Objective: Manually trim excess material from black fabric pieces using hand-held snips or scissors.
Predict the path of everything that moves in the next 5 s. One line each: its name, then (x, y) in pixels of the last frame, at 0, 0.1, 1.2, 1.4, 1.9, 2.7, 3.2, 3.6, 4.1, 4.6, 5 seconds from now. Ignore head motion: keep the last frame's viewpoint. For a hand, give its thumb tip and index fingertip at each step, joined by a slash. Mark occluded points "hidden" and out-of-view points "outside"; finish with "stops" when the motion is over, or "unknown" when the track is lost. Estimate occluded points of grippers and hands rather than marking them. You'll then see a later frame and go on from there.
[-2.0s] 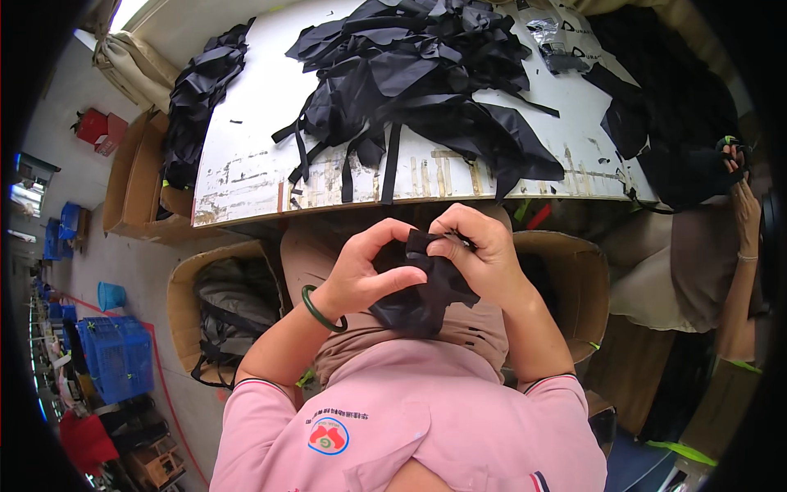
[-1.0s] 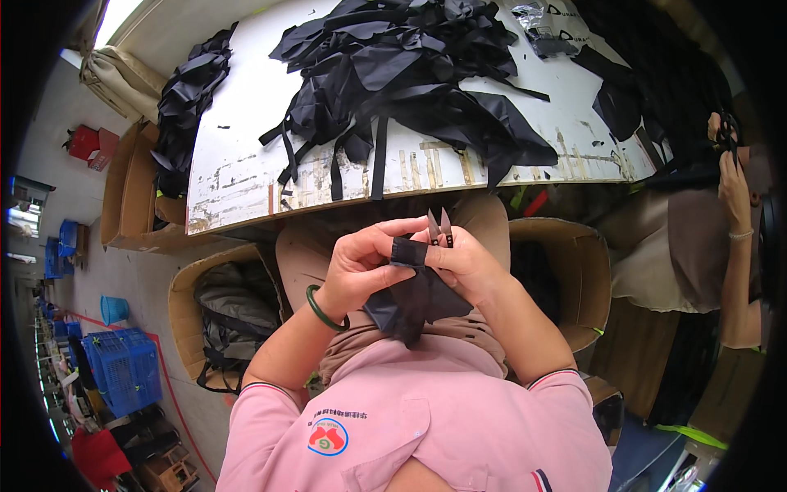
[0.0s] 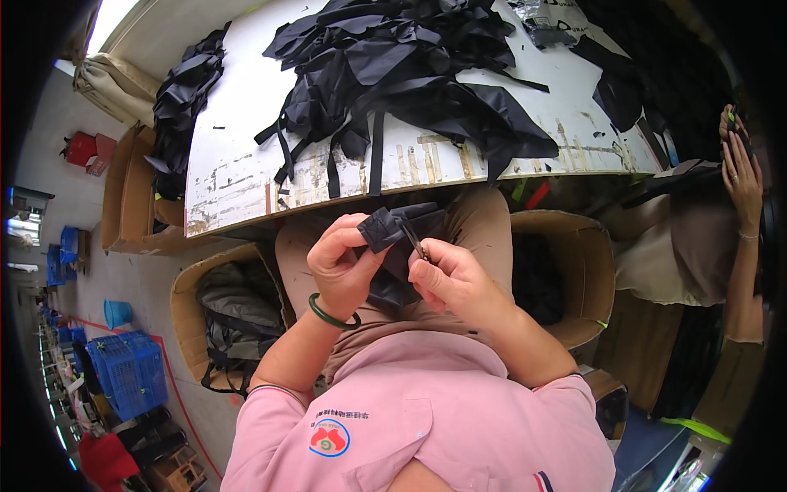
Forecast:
black thread snips: (416, 244) (414, 246) (418, 258) (423, 261) (432, 259) (438, 275) (437, 299) (435, 303) (440, 291) (433, 276) (431, 279)
black fabric piece: (396, 252) (396, 253) (402, 256) (402, 259) (399, 287) (408, 296) (394, 324) (392, 327) (398, 323) (404, 290) (405, 296)
left hand: (388, 244)/(380, 238) (389, 245)/(381, 239) (400, 260)/(397, 256) (398, 261)/(395, 257) (399, 277)/(396, 267) (402, 299)/(404, 288) (389, 315)/(396, 310) (394, 324)/(398, 321) (402, 318)/(406, 313) (411, 279)/(416, 268) (410, 284)/(416, 273)
right hand: (415, 264)/(419, 282) (413, 269)/(419, 286) (400, 277)/(423, 271) (404, 278)/(422, 272) (423, 283)/(440, 285) (429, 299)/(456, 287) (438, 327)/(456, 301) (436, 326)/(456, 302) (439, 318)/(459, 296) (425, 304)/(451, 284) (423, 301)/(449, 283)

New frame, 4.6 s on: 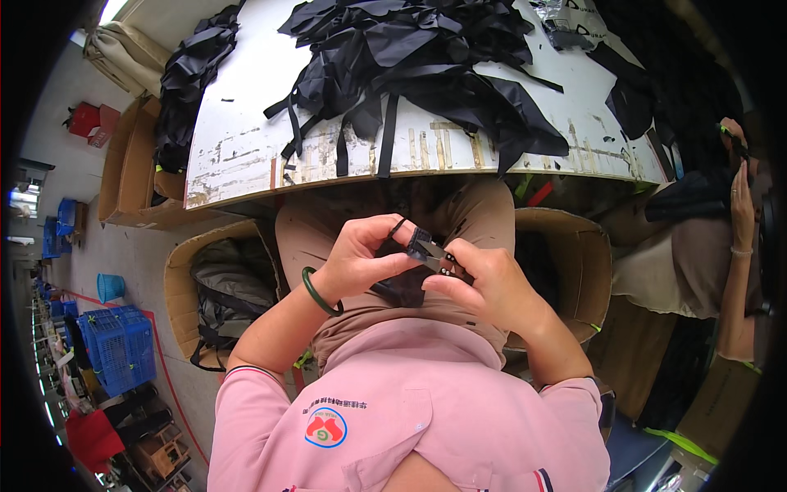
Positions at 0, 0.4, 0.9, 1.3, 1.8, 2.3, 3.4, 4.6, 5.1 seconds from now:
black thread snips: (439, 261) (437, 264) (496, 254) (577, 315) (556, 232) (498, 164) (483, 177) (473, 202) (482, 228)
black fabric piece: (408, 273) (408, 279) (447, 277) (503, 276) hidden hidden hidden hidden hidden
black fabric piece: (465, 101) (465, 101) (465, 101) (465, 101) (462, 105) (422, 244) (403, 183) (394, 211) (397, 263)
left hand: (416, 262)/(422, 251) (414, 268)/(421, 257) (457, 280)/(457, 262) (453, 127)/(455, 100) (425, 100)/(421, 97) (402, 271)/(400, 273) (373, 195)/(384, 170) (289, 179)/(295, 176) (413, 253)/(399, 238)
right hand: (429, 289)/(456, 270) (427, 286)/(454, 269) (466, 263)/(478, 251) (568, 311)/(575, 313) (547, 227)/(535, 216) (481, 156)/(458, 153) (446, 178)/(439, 172) (438, 215)/(445, 216) (438, 235)/(451, 220)

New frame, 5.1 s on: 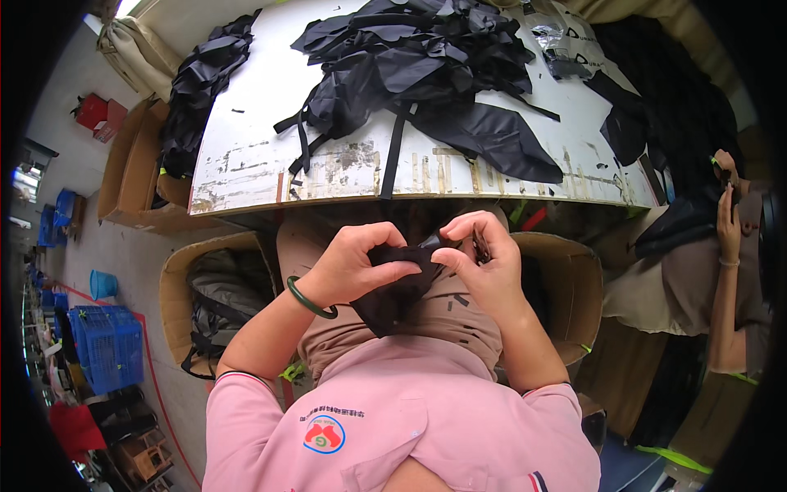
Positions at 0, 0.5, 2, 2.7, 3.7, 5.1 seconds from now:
black thread snips: (480, 250) (476, 263) (440, 230) (430, 253) (428, 266) (445, 281)
black fabric piece: (397, 280) (387, 272) (414, 277) (403, 249) (408, 249) (424, 276)
left hand: (414, 271)/(401, 256) (370, 257)/(367, 247) (412, 276)/(408, 266) (398, 248)/(388, 245) (402, 263)/(401, 258) (411, 296)/(410, 290)
right hand: (439, 255)/(451, 241) (443, 283)/(445, 270) (421, 251)/(417, 250) (424, 274)/(425, 276) (411, 280)/(429, 283) (437, 301)/(462, 295)

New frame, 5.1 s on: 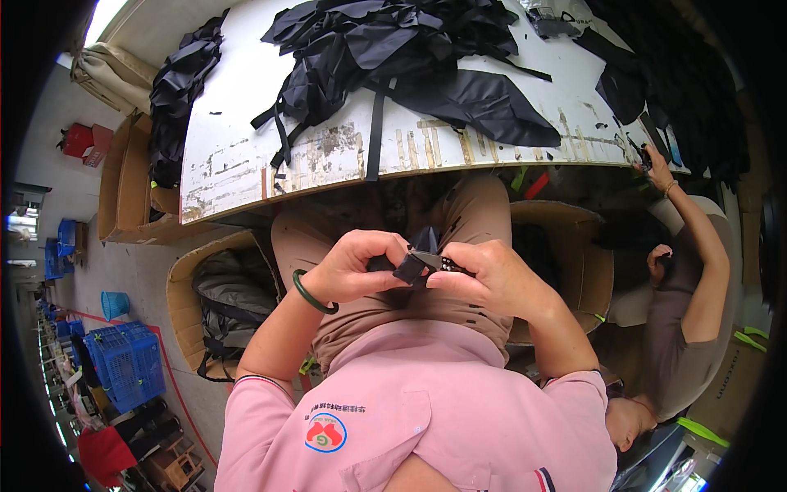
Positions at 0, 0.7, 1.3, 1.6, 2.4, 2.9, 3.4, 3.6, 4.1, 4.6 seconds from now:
black thread snips: (439, 263) (441, 291) (434, 297) (432, 297) (435, 263) (434, 261) (433, 267) (450, 253) (599, 265) (573, 285)
black fabric piece: (414, 261) (402, 311) (397, 319) (396, 322) (413, 257) (413, 256) (415, 254) (415, 256) (490, 254) (530, 269)
left hand: (404, 283)/(403, 277) (388, 307)/(392, 298) (390, 316)/(399, 309) (395, 322)/(405, 315) (409, 265)/(406, 254) (409, 266)/(407, 257) (411, 270)/(411, 260) (411, 268)/(409, 261) (429, 153)/(427, 132) (447, 106)/(442, 105)
right hand: (432, 286)/(459, 276) (441, 319)/(456, 297) (435, 320)/(457, 299) (433, 322)/(454, 298) (427, 290)/(451, 275) (426, 288)/(449, 276) (425, 289)/(449, 272) (433, 276)/(454, 262) (586, 266)/(587, 271) (571, 278)/(564, 280)

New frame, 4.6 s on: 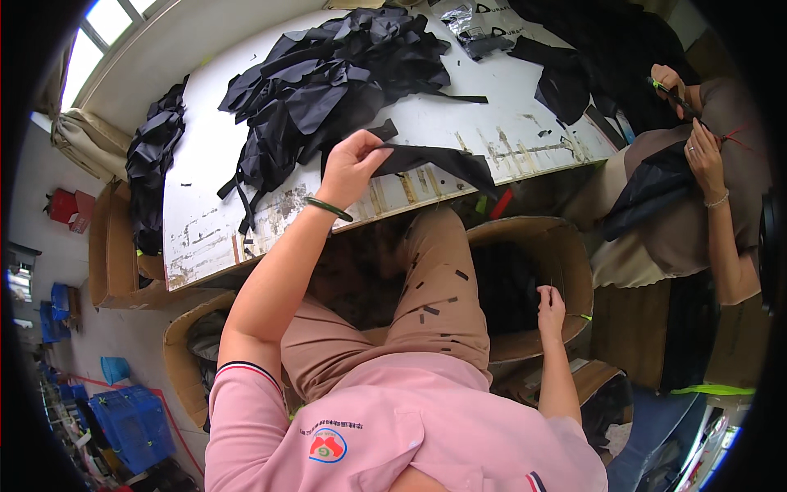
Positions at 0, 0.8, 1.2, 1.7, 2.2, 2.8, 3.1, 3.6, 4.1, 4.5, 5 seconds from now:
black thread snips: (550, 296) (381, 210) (337, 279) (424, 237) (362, 197) (365, 205) (347, 222) (393, 223) (382, 235) (391, 230) (365, 249)
black fabric piece: (424, 157) (359, 339) (370, 354) (369, 288) (280, 284) (289, 267) (282, 254) (318, 258) (333, 292) (333, 298) (319, 315)
left hand: (388, 154)/(384, 154) (311, 339)/(315, 335) (380, 362)/(377, 359) (358, 375)/(378, 341) (256, 250)/(264, 226) (240, 244)/(247, 221) (251, 240)/(267, 213) (284, 255)/(294, 240) (334, 271)/(329, 253) (342, 280)/(332, 261) (340, 295)/(333, 283)
right hand: (545, 290)/(540, 293) (370, 204)/(348, 187) (329, 307)/(318, 294) (389, 262)/(386, 236) (311, 216)/(312, 196) (331, 236)/(332, 217) (323, 246)/(328, 226) (363, 250)/(389, 251) (350, 266)/(377, 256) (357, 265)/(374, 257) (362, 274)/(358, 253)

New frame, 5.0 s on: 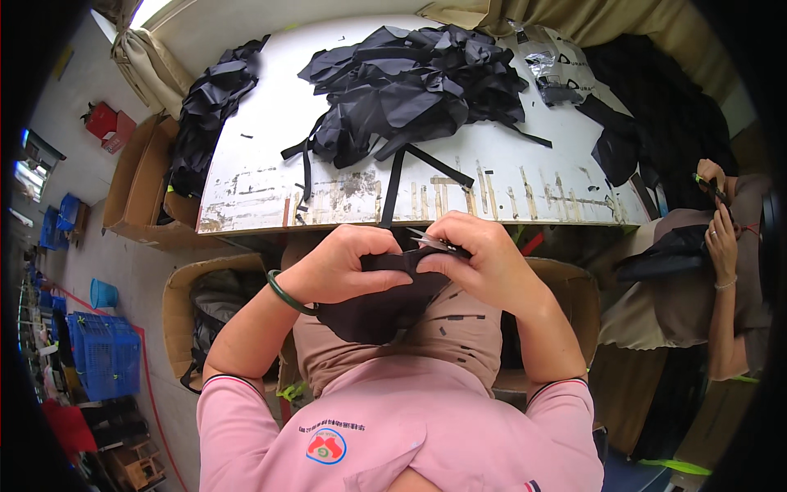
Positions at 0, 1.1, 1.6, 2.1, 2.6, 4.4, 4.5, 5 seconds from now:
black thread snips: (440, 245) (452, 234) (448, 237) (437, 246) (446, 238) (425, 279) (424, 281) (436, 281)
black fabric piece: (384, 295) (419, 283) (413, 287) (411, 293) (408, 276) (411, 261) (413, 263) (414, 280)
left hand: (402, 282)/(398, 269) (420, 270)/(416, 256) (404, 267)/(400, 256) (403, 282)/(400, 274) (398, 268)/(389, 262) (404, 278)/(399, 274) (404, 279)/(398, 275) (408, 292)/(401, 284)
right hand: (430, 267)/(432, 247) (429, 253)/(433, 243) (427, 246)/(422, 245) (416, 262)/(411, 256) (435, 256)/(443, 247) (407, 293)/(426, 296) (408, 294)/(426, 295) (424, 297)/(436, 304)

